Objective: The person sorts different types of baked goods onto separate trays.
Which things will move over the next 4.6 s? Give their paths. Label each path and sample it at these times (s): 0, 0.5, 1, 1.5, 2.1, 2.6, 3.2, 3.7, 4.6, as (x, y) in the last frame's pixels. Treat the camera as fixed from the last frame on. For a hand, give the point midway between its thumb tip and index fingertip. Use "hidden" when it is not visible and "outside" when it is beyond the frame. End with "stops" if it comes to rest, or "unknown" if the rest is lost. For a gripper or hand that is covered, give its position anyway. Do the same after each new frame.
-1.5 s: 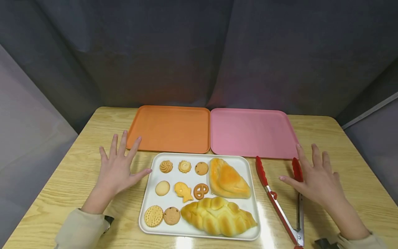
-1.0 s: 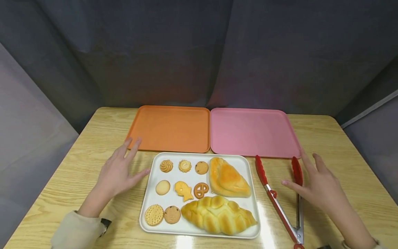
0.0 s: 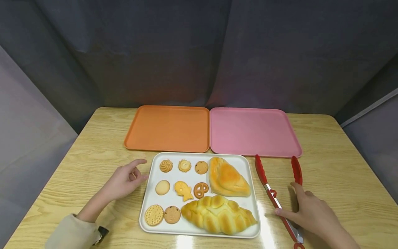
red and steel tongs: (274, 196) (276, 199) (286, 204) (292, 206) (299, 208) (299, 209) (279, 209) (266, 204) (257, 200)
left hand: (155, 168) (157, 172) (160, 174) (159, 174) (159, 174) (159, 176) stops
right hand: (287, 195) (293, 198) (304, 199) unknown

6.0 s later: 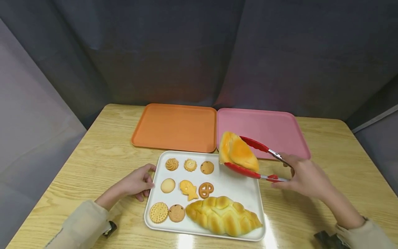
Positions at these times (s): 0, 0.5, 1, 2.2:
red and steel tongs: (267, 178) (266, 161) (262, 150) (254, 140)
triangular pastry: (237, 152) (239, 138) (238, 128) (236, 123)
right hand: (277, 174) (276, 159) (273, 149) (265, 141)

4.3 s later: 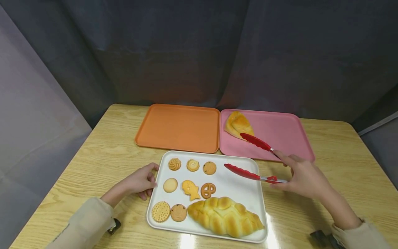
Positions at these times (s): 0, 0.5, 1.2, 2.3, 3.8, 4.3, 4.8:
red and steel tongs: (267, 179) (268, 194) (269, 207) (274, 235) (275, 228) (279, 220) (284, 210)
long braided bread: (225, 217) (225, 217) (225, 217) (225, 217) (227, 208) (231, 199) (239, 186)
right hand: (274, 167) (275, 179) (273, 191) (272, 216) (275, 212) (280, 206) (287, 199)

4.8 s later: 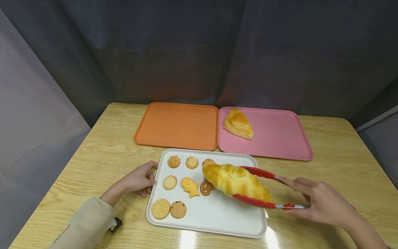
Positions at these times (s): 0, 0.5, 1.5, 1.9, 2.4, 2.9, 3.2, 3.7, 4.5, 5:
red and steel tongs: (282, 206) (289, 195) (309, 170) (312, 163) (310, 156) (307, 152) (304, 151) (302, 152) (303, 157) (294, 164)
long braided bread: (238, 183) (247, 169) (271, 142) (276, 135) (278, 131) (277, 130) (275, 130) (274, 131) stops
right hand: (285, 195) (294, 186) (313, 164) (317, 158) (318, 151) (314, 147) (311, 146) (310, 147) (312, 151) (302, 158)

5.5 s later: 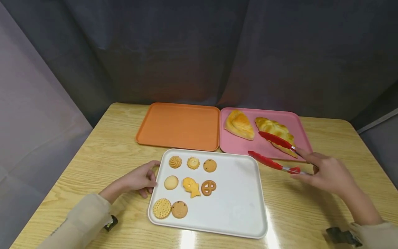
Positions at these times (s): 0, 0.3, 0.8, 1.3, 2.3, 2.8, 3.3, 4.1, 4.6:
red and steel tongs: (289, 169) (282, 173) (272, 177) (261, 178) (244, 176) (243, 173) (242, 167) (235, 150) (233, 139)
small round chocolate chip cookie: (210, 165) (210, 165) (210, 165) (210, 165) (210, 165) (210, 163) (209, 157) (206, 140) (207, 129)
right hand: (296, 163) (290, 167) (278, 170) (266, 170) (248, 169) (247, 168) (247, 163) (241, 146) (240, 136)

